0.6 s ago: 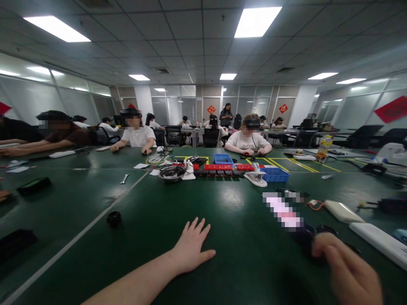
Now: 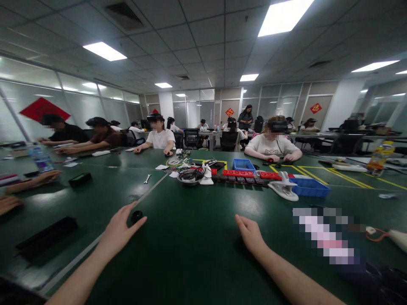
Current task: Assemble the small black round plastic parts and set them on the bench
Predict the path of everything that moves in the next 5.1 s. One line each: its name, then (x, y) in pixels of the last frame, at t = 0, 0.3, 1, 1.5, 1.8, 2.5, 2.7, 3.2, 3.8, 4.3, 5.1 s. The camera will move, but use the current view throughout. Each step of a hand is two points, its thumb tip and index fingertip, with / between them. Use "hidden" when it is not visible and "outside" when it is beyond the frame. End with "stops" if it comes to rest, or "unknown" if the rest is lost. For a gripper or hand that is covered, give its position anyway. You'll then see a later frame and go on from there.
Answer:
black round plastic part: (137, 218) (150, 214) (175, 206) (238, 211) (238, 212) stops
right hand: (235, 217)/(242, 231) (231, 222)/(232, 227) (233, 222)/(233, 219) (252, 219)/(249, 210) (246, 221)/(244, 206) (241, 220)/(238, 213) (240, 220)/(238, 213) (239, 218)/(243, 217) (238, 226)/(244, 203) (243, 224)/(235, 215) (242, 224)/(241, 218)

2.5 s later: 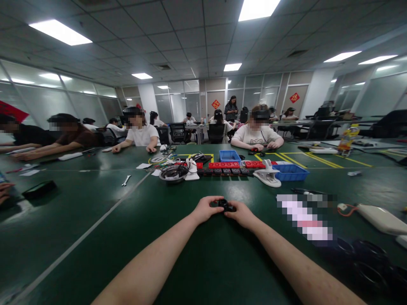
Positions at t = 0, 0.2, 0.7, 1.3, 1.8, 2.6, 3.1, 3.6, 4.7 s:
left hand: (223, 209)/(223, 197) (224, 209)/(224, 198) (226, 209)/(221, 201) (224, 215)/(224, 203) (223, 214)/(224, 203) (225, 215)/(224, 206) (225, 211)/(221, 204) stops
right hand: (226, 214)/(223, 207) (225, 214)/(223, 207) (223, 212)/(228, 210) (222, 222)/(228, 196) (227, 219)/(219, 210) (226, 219)/(225, 211) (232, 207)/(239, 194) (238, 202)/(236, 190) (225, 218)/(223, 210)

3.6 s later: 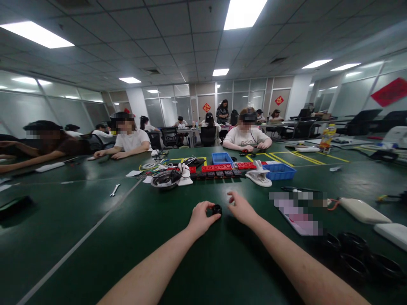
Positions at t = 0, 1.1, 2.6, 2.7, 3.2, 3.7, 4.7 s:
right hand: (231, 205)/(229, 193) (219, 222)/(218, 215) (219, 227)/(217, 220) (220, 227)/(217, 221) (220, 227)/(218, 221) (215, 218)/(220, 215) (218, 225)/(217, 217)

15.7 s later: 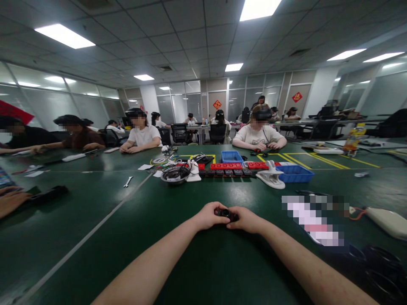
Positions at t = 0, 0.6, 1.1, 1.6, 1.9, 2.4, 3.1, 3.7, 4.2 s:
right hand: (229, 227)/(226, 220) (227, 225)/(226, 220) (227, 225)/(228, 220) (224, 218)/(230, 216) (227, 226)/(225, 208) (229, 227)/(225, 219) (228, 227)/(231, 221) (222, 223)/(226, 214) (227, 227)/(225, 221)

